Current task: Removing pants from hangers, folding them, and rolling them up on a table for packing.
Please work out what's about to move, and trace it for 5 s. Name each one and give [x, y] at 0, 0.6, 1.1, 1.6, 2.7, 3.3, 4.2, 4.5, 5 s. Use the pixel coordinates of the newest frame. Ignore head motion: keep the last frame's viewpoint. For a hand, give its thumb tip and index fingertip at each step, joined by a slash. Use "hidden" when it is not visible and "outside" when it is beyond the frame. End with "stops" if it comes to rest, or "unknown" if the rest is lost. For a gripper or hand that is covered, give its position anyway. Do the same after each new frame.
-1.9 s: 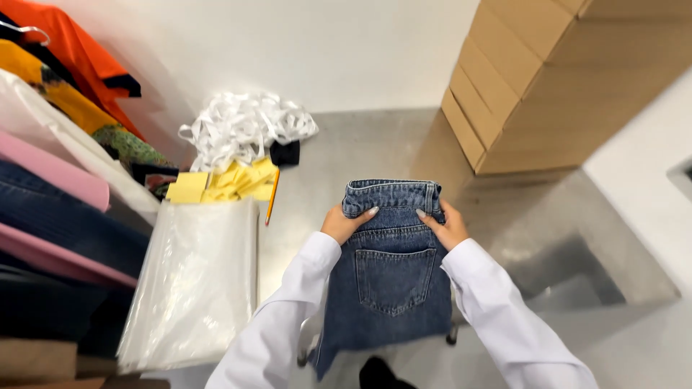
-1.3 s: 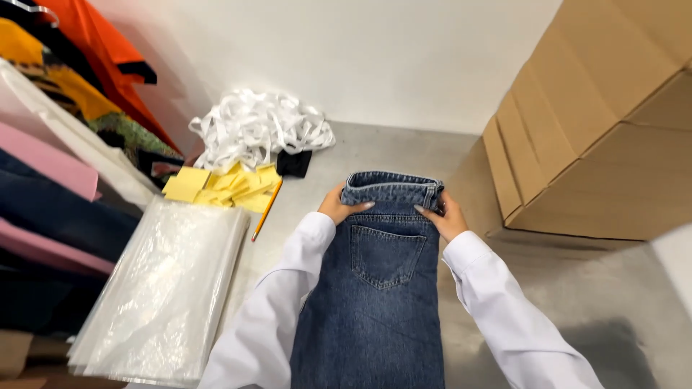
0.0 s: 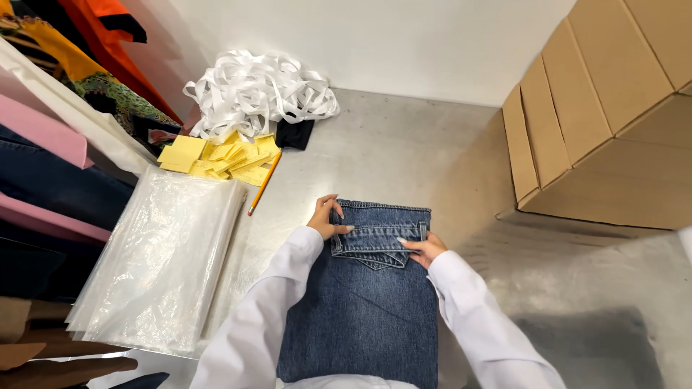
left hand: [354, 228]/[340, 214] [346, 244]/[360, 203] [358, 219]/[361, 213] [342, 214]/[347, 211] [348, 223]/[355, 217] [352, 245]/[357, 224] [355, 247]/[359, 206] [351, 243]/[358, 206] [340, 244]/[350, 204]
right hand: [398, 243]/[409, 231] [398, 240]/[409, 230] [383, 250]/[382, 217] [382, 246]/[378, 212] [382, 248]/[378, 216] [375, 255]/[374, 217] [382, 252]/[376, 208] [380, 249]/[382, 208] [383, 250]/[377, 212]

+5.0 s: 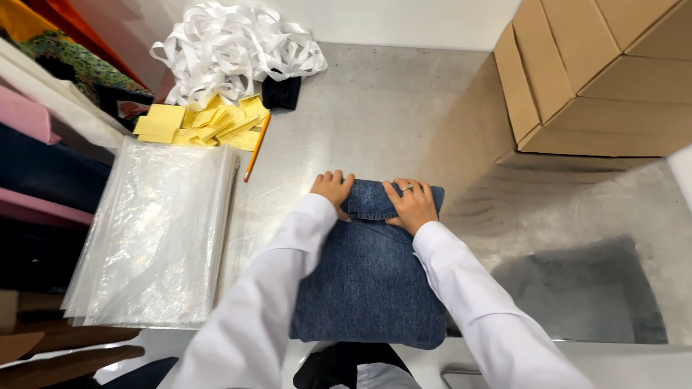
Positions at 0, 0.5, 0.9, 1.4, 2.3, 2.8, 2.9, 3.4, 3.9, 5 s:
blue denim jeans: [373, 265] [376, 264] [371, 267] [374, 272] [378, 272] [374, 273] [375, 274] [371, 265] [371, 257] [361, 259]
left hand: [345, 220]/[352, 177] [346, 219]/[353, 182] [349, 230]/[353, 185] [353, 215]/[355, 204] [375, 255]/[369, 205] [365, 252]/[372, 219] [362, 253]/[371, 221] [361, 243]/[355, 196] [357, 233]/[366, 189] [353, 206]/[359, 197]
right hand: [390, 221]/[383, 183] [388, 237]/[379, 185] [384, 226]/[380, 191] [384, 250]/[376, 201] [384, 249]/[377, 204] [386, 258]/[378, 212] [386, 256]/[376, 213] [376, 235]/[369, 201] [387, 238]/[385, 190] [381, 237]/[378, 204]

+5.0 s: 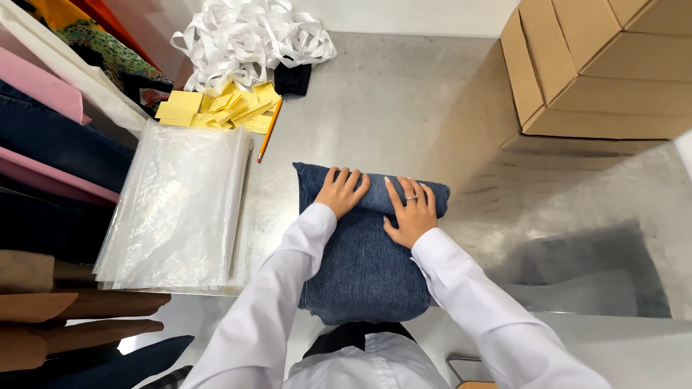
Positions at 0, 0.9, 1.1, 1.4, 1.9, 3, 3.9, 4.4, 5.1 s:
blue denim jeans: [368, 236] [368, 244] [368, 242] [367, 242] [365, 238] [369, 249] [369, 249] [364, 231] [359, 211]
left hand: [361, 187]/[366, 177] [366, 234]/[365, 184] [365, 232]/[364, 181] [364, 234]/[365, 188] [350, 224]/[356, 176] [353, 216]/[358, 208] [351, 256]/[355, 206] [349, 215]/[359, 171] [334, 212]/[355, 181]
right hand: [388, 215]/[384, 182] [381, 228]/[383, 190] [382, 228]/[384, 186] [389, 238]/[384, 188] [389, 222]/[377, 182] [382, 239]/[368, 193] [382, 253]/[368, 201] [383, 212]/[370, 179] [370, 205]/[362, 168]

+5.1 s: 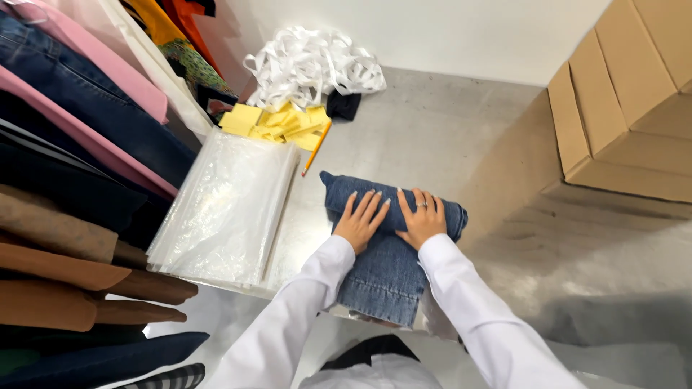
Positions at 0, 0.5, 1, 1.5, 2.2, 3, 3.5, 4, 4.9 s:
blue denim jeans: [389, 232] [386, 224] [387, 225] [380, 236] [390, 222] [431, 182] [492, 136] [521, 112] [519, 111]
left hand: [364, 230]/[389, 203] [381, 220]/[380, 177] [364, 232]/[378, 183] [363, 244]/[384, 201] [381, 217]/[397, 209] [445, 179]/[412, 184] [489, 130]/[462, 146] [533, 101]/[529, 89] [508, 124]/[504, 114]
right hand: [400, 229]/[398, 191] [399, 225]/[397, 191] [399, 235]/[399, 189] [395, 254]/[391, 212] [402, 253]/[414, 207] [430, 214]/[459, 185] [485, 158]/[514, 138] [511, 128]/[538, 111] [508, 129]/[531, 112]

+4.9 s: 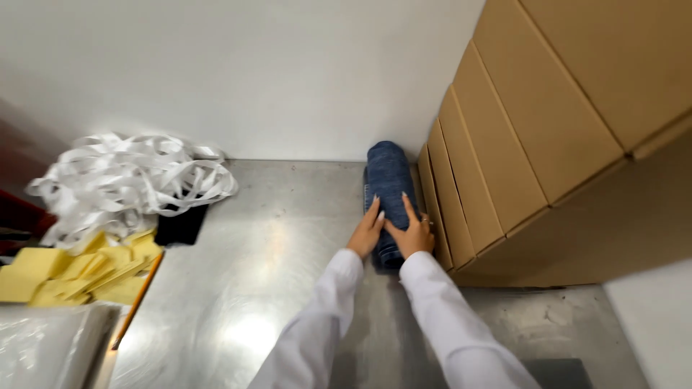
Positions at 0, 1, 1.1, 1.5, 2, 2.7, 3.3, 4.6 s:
left hand: [383, 213]/[380, 197] outside outside outside unknown
right hand: [382, 221]/[404, 197] outside outside outside unknown

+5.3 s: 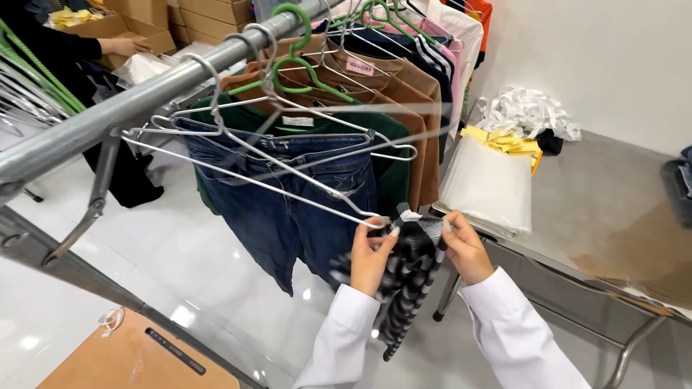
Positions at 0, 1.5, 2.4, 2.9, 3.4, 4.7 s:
black and white plaid pants: [405, 276] [584, 384] [614, 373] outside outside outside
left hand: [396, 231]/[383, 221] [531, 332]/[509, 318] [527, 296]/[517, 278] [649, 293]/[643, 283] outside [562, 336]/[543, 317]
right hand: [448, 226]/[444, 227] [635, 290]/[630, 285] outside/[691, 304] [649, 279]/[620, 279] [657, 312]/[609, 296] [604, 374]/[623, 367]

